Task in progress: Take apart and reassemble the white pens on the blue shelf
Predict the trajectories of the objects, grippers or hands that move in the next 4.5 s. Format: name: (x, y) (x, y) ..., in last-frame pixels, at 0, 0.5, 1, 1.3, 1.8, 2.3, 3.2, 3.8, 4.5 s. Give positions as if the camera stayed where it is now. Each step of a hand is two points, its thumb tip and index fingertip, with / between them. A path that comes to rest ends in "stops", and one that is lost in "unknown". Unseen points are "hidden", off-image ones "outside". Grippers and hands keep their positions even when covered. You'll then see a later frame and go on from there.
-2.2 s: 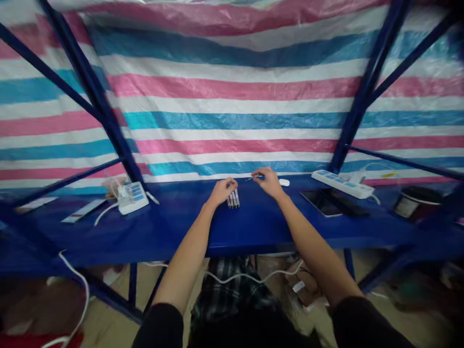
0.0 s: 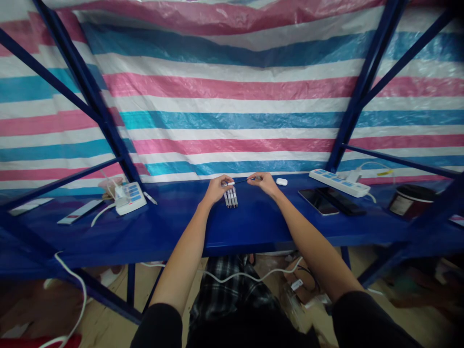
white pen with dark grip: (228, 184) (231, 184) (229, 184) (228, 184) (228, 185) (236, 186) stops
right hand: (246, 181)/(248, 180) (243, 182)/(244, 183) (251, 174)/(250, 176) (249, 182)/(247, 180) (248, 184)/(247, 181) (241, 188)/(240, 185) (241, 187)/(239, 187) (240, 185)/(242, 189) (240, 186)/(241, 190)

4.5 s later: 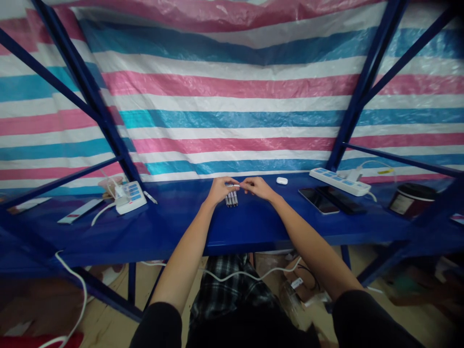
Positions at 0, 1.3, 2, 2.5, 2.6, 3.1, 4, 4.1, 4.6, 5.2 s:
white pen with dark grip: (236, 186) (233, 175) (212, 186) (216, 196) (222, 195) stops
white pen with dark grip: (236, 197) (236, 197) (236, 197) (236, 197) (236, 197) (239, 194) (240, 183) stops
left hand: (241, 187)/(239, 184) (235, 176)/(229, 167) (201, 172)/(204, 181) (220, 184)/(216, 181) (221, 187)/(216, 182) (221, 186)/(220, 187) (242, 186)/(244, 184) stops
right hand: (240, 185)/(241, 190) (241, 178)/(241, 183) (241, 176)/(237, 184) (237, 190)/(240, 196) (237, 190)/(240, 196) (239, 193)/(244, 195) (243, 175)/(243, 186) (242, 178)/(244, 189) (241, 182)/(244, 181) (242, 185)/(243, 179)

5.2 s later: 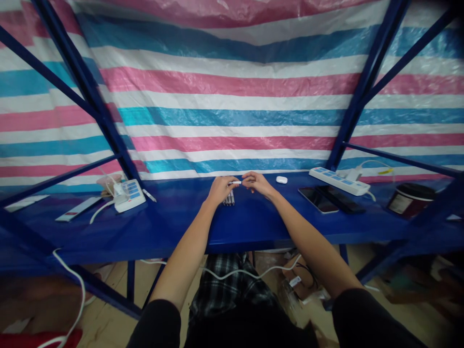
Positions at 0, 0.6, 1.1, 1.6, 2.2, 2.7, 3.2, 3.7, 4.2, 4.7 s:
white pen with dark grip: (236, 183) (235, 183) (232, 182) (229, 182) (227, 182) (227, 182) (227, 181) (225, 180) (226, 180) (230, 184)
left hand: (240, 184)/(242, 183) (239, 186)/(241, 182) (235, 184)/(239, 182) (232, 182)/(234, 183) (231, 182)/(233, 183) (233, 182)/(235, 183) (232, 182)/(234, 178) (230, 183)/(230, 178) (230, 182)/(230, 179) (236, 185)/(236, 182)
right hand: (241, 183)/(243, 177) (241, 184)/(243, 179) (244, 184)/(244, 179) (250, 181)/(248, 175) (252, 178)/(251, 174) (244, 177)/(246, 179) (246, 176)/(248, 176) (249, 175)/(250, 176) (248, 176)/(250, 176) (241, 180)/(243, 182)

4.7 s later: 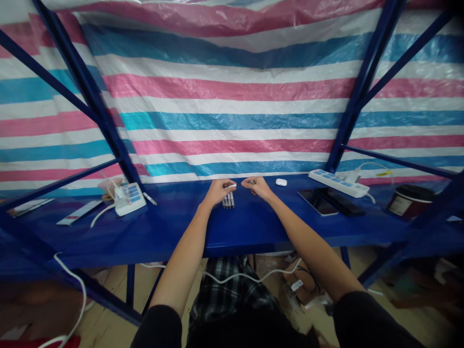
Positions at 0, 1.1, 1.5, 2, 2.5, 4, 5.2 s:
white pen with dark grip: (230, 187) (228, 187) (232, 188) (236, 188) (235, 187) (235, 187) (210, 193)
left hand: (236, 188)/(236, 184) (233, 187)/(235, 185) (237, 189)/(238, 187) (238, 187)/(236, 195) (239, 189)/(239, 188) (238, 188)/(237, 184) (208, 173)/(210, 178)
right hand: (241, 183)/(243, 185) (247, 185)/(247, 181) (243, 189)/(242, 185) (240, 189)/(240, 185) (239, 188)/(240, 188) (239, 187)/(240, 190) (236, 187)/(236, 191)

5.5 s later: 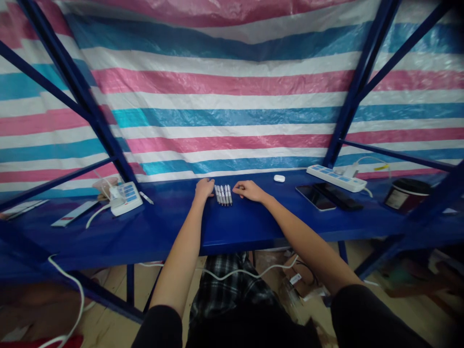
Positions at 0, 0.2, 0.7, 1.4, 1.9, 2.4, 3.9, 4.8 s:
white pen with dark grip: (230, 195) (230, 195) (238, 193) (244, 177) (234, 177) (235, 181) (232, 183) (225, 183)
left hand: (215, 181)/(214, 181) (217, 185)/(215, 184) (218, 185)/(216, 185) (219, 185)/(217, 184) (234, 179)/(233, 171) (237, 182)/(239, 183) (235, 185)/(239, 181) (231, 181)/(232, 182)
right hand: (233, 190)/(234, 192) (230, 190)/(234, 194) (234, 193)/(241, 196) (246, 180)/(246, 182) (240, 179)/(238, 177) (238, 180)/(240, 186) (239, 184)/(239, 181) (246, 173)/(244, 176)

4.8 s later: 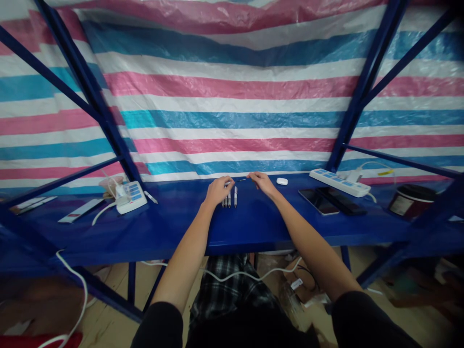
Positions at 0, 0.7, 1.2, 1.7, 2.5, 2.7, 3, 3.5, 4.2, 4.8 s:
right hand: (249, 175)/(247, 178) (248, 178)/(249, 177) (249, 178)/(250, 177) (242, 182)/(243, 183) (248, 181)/(247, 179) (248, 183)/(247, 180) (246, 185)/(246, 182) (241, 189)/(241, 186) stops

